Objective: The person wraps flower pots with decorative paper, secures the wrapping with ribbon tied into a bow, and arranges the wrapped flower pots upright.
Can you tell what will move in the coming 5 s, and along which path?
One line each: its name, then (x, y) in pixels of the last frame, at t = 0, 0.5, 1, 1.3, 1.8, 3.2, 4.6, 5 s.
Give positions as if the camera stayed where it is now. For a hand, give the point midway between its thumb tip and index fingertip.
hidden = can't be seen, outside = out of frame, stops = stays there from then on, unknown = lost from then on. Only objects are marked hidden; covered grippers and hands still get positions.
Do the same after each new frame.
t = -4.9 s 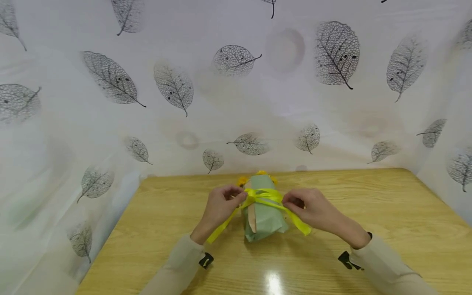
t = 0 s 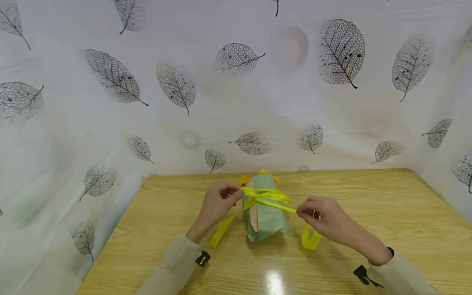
left hand: (243, 194) (241, 194) (240, 194) (239, 194) (239, 194) (247, 190) (259, 189) (259, 190)
right hand: (298, 217) (308, 218) (318, 219) (325, 216) (337, 212) (275, 204) (270, 196) (264, 191)

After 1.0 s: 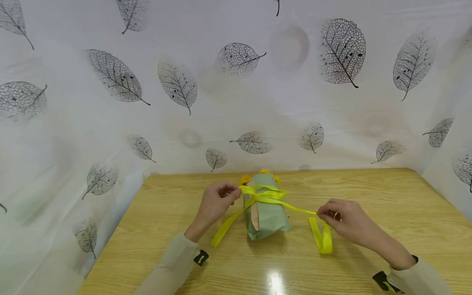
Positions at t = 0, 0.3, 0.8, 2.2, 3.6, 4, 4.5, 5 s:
left hand: (241, 193) (240, 193) (240, 193) (248, 189) (260, 188) (260, 189) (262, 192) (262, 196)
right hand: (319, 218) (326, 215) (338, 211) (276, 202) (271, 195) (265, 190) stops

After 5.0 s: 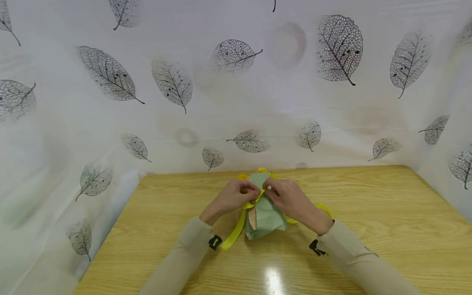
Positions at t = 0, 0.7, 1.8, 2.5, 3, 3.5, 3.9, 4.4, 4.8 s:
left hand: (260, 195) (256, 185) (241, 195) (239, 194) (238, 194) (236, 201) (234, 202) stops
right hand: (264, 192) (261, 191) (277, 185) (273, 171) (281, 186) (290, 197) (293, 196) (299, 191) (302, 193)

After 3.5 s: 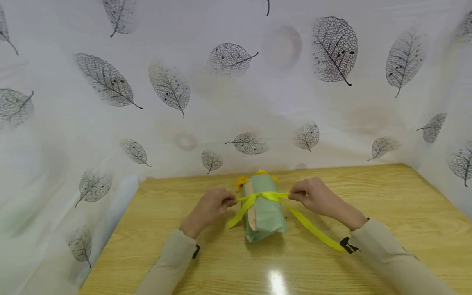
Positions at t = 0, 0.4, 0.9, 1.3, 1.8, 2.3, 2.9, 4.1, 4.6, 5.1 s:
yellow flower pot wrapped in green paper: (263, 209) (263, 209) (263, 209) (263, 209) (263, 209) (263, 209) (263, 208) (264, 187) (265, 187) (263, 193)
yellow ribbon: (260, 195) (260, 195) (260, 194) (261, 193) (260, 194) (260, 193) (260, 194) (263, 193) (264, 202) (262, 209)
left hand: (235, 204) (233, 205) (233, 204) (231, 205) (231, 206) (231, 200) (245, 204) (255, 196) (255, 196) (252, 203)
right hand: (290, 198) (292, 197) (298, 193) (301, 194) (302, 200) (295, 190) (277, 203) (275, 192) (276, 190) (272, 197)

